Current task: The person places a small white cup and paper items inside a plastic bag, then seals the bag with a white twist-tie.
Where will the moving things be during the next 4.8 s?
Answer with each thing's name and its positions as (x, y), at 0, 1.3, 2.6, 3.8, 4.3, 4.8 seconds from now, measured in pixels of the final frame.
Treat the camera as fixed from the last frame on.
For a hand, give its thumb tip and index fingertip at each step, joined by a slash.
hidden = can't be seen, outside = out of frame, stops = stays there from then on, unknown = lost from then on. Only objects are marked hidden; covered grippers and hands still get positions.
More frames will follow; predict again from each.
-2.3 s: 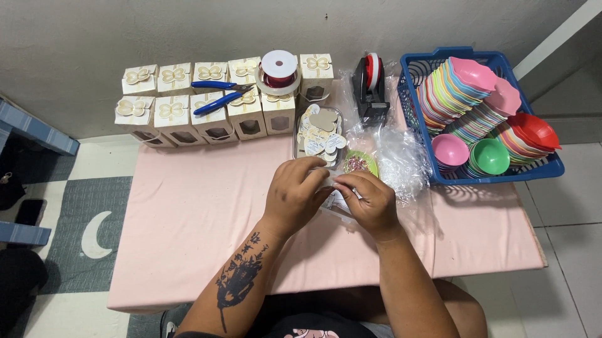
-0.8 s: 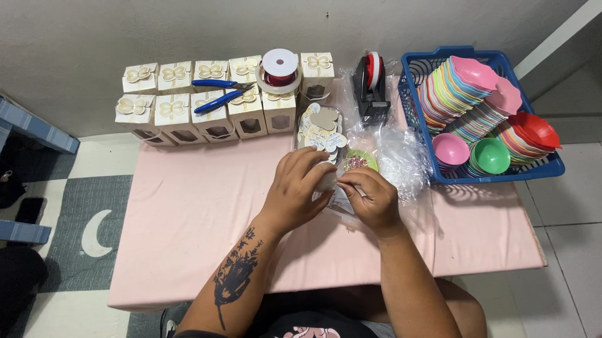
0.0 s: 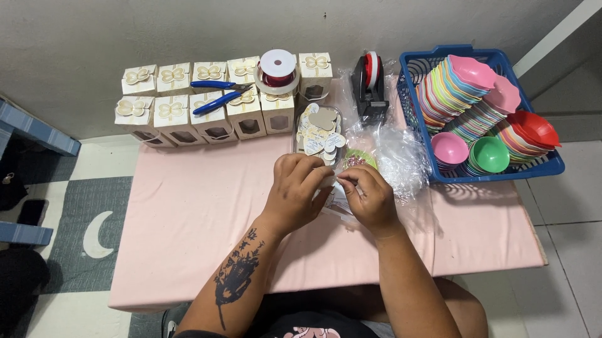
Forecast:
small white cup in clear plastic bag: (329, 192) (311, 201) (318, 210) (316, 220) (320, 211) (317, 200)
left hand: (328, 185)/(332, 171) (324, 208)/(321, 193) (335, 203)/(335, 204) (339, 200)/(338, 208) (335, 194)/(336, 192) (324, 182)/(326, 182)
right hand: (339, 176)/(339, 174) (325, 195)/(322, 198) (340, 183)/(334, 180) (338, 196)/(335, 192) (343, 181)/(341, 183) (386, 162)/(378, 160)

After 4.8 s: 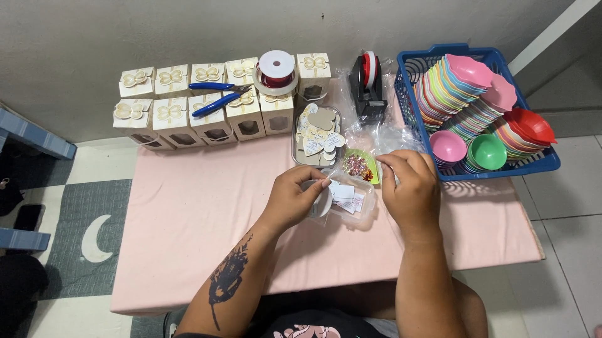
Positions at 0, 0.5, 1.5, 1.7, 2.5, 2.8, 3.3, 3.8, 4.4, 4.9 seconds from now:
twist-tie: hidden hidden hidden (363, 171) (338, 182) (338, 180) (336, 178) (337, 181) stops
right hand: (387, 161)/(379, 159) (368, 169)/(362, 169) (369, 168)/(369, 165) (368, 173)/(368, 169) (339, 184)/(342, 182) (337, 182)/(341, 180) (341, 181)/(345, 172) (340, 186)/(353, 165) (339, 189)/(339, 173) (340, 187)/(341, 177)

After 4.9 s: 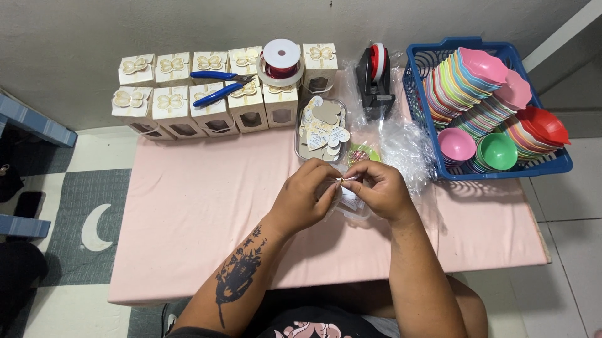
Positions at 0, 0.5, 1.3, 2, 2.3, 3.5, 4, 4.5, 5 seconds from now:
small white cup in clear plastic bag: (331, 194) (332, 194) (334, 195) (329, 201) (328, 199) (328, 206) stops

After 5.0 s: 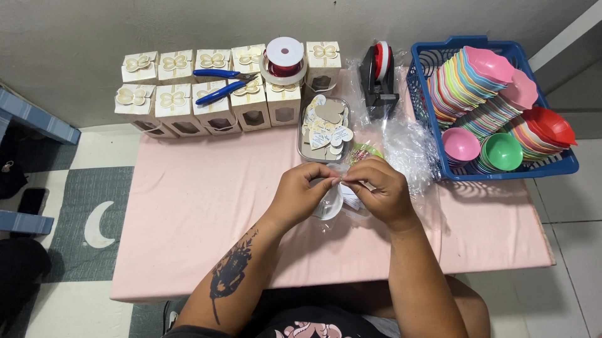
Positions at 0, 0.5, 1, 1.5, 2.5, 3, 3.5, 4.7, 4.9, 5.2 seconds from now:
small white cup in clear plastic bag: (327, 203) (335, 190) (334, 191) (333, 191) (332, 191) (333, 192) (335, 194) (334, 197) stops
right hand: (344, 177)/(342, 178) (345, 175)/(346, 173) (344, 176)/(347, 175) (344, 175)/(346, 173) (347, 173)/(347, 173) (345, 173)/(347, 173) (347, 175)/(346, 175) (356, 175)/(353, 173) (348, 178)/(346, 171) (346, 181)/(344, 178)

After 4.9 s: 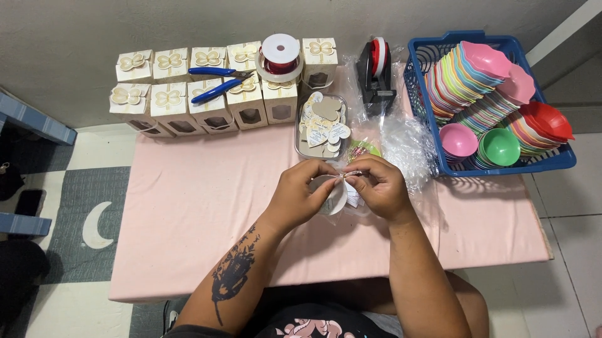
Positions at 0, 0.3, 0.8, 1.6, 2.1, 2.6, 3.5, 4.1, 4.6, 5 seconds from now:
small white cup in clear plastic bag: (331, 196) (330, 197) (331, 196) (330, 191) (357, 159) (343, 163) (341, 165) (345, 174) (338, 174) (314, 147)
left hand: (336, 180)/(336, 175) (336, 181)/(336, 177) (329, 176)/(335, 179) (331, 173)/(339, 166) (315, 167)/(317, 137) (338, 183)/(321, 138) (340, 186)/(332, 143) (349, 197)/(339, 146) (348, 195)/(336, 147) (316, 162)/(308, 150)
right hand: (345, 175)/(343, 168) (344, 178)/(342, 175) (345, 177)/(347, 177) (351, 177)/(349, 185) (390, 160)/(388, 167) (373, 161)/(371, 168) (371, 165)/(367, 179) (371, 164)/(371, 179) (364, 168)/(363, 180) (369, 167)/(357, 166)

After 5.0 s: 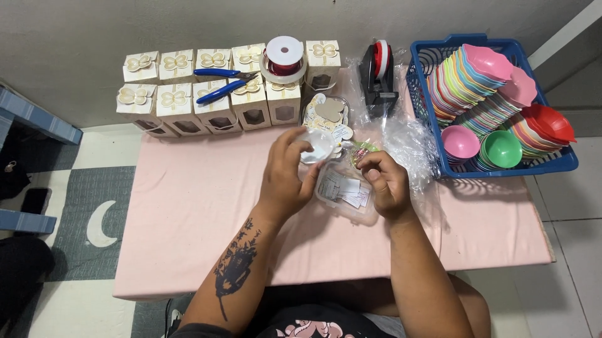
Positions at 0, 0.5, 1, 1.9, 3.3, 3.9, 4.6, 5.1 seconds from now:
small white cup in clear plastic bag: (317, 146) (266, 136) (266, 141) (273, 135) stops
empty clear plastic bag: hidden hidden hidden hidden (370, 162) (353, 165) (332, 169) (337, 163)
left hand: (319, 161)/(311, 150) (281, 147)/(268, 145) (282, 150)/(265, 147) (277, 150)/(272, 135) (342, 177)/(342, 159) (334, 164)/(333, 168) (343, 170)/(339, 168) (308, 152)/(326, 146)
right hand: (371, 167)/(359, 166) (361, 171)/(354, 169) (358, 172)/(354, 172) (360, 170)/(358, 169) (390, 151)/(390, 143) (381, 156)/(389, 144) (358, 167)/(357, 158) (365, 162)/(370, 154)

